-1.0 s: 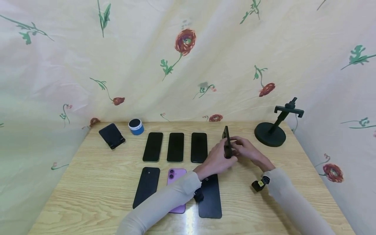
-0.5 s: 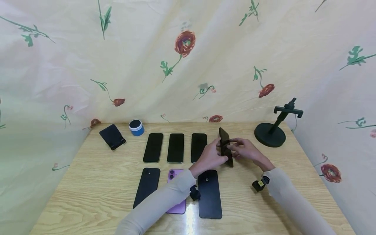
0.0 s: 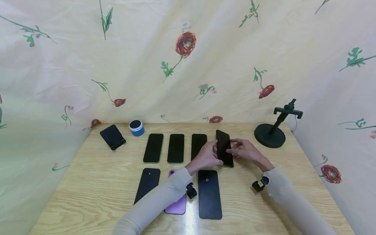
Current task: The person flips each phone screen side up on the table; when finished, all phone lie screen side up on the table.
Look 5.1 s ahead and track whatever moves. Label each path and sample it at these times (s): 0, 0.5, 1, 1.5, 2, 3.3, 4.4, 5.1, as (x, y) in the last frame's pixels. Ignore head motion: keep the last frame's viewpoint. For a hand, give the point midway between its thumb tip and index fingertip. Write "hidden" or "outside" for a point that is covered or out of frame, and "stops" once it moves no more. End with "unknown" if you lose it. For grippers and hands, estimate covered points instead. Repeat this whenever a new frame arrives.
left hand: (226, 151) (225, 153) (224, 154) (225, 154) (224, 154) (214, 158) (164, 177) (158, 192)
right hand: (235, 145) (235, 146) (236, 146) (236, 146) (236, 147) (226, 153) (178, 170) (165, 173)

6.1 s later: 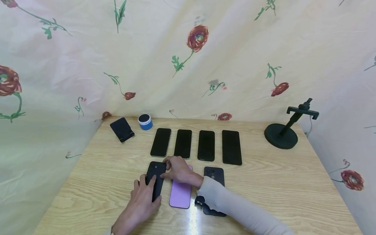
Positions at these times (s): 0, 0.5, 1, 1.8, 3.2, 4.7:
black phone: (154, 181) (154, 181) (153, 179) (151, 177) stops
left hand: (164, 187) (163, 186) (162, 184) (160, 180) (147, 176) (151, 179)

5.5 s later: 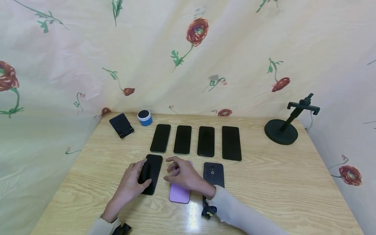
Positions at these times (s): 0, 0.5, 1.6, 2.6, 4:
left hand: (154, 170) (174, 171) (194, 190) (195, 189) (190, 184)
right hand: (171, 169) (186, 167) (195, 166) (194, 167) (193, 164)

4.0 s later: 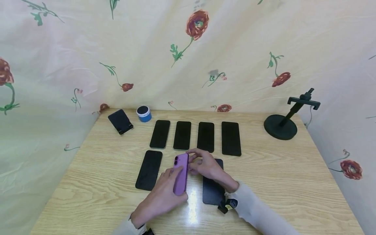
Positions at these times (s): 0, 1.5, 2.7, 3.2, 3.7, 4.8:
left hand: (190, 179) (178, 173) (177, 176) (177, 176) (177, 175) (210, 181)
right hand: (193, 159) (190, 164) (190, 165) (190, 165) (193, 167) (223, 163)

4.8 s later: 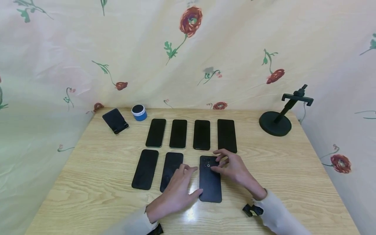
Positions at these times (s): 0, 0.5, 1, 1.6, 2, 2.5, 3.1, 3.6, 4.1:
dark blue phone: (210, 179) (210, 179) (211, 179) (209, 179) (207, 179) (208, 178) (207, 176) (207, 176) (205, 173)
left hand: (206, 178) (220, 187) (225, 191) (223, 191) (223, 190) (223, 189) (222, 185) (218, 180) (212, 176)

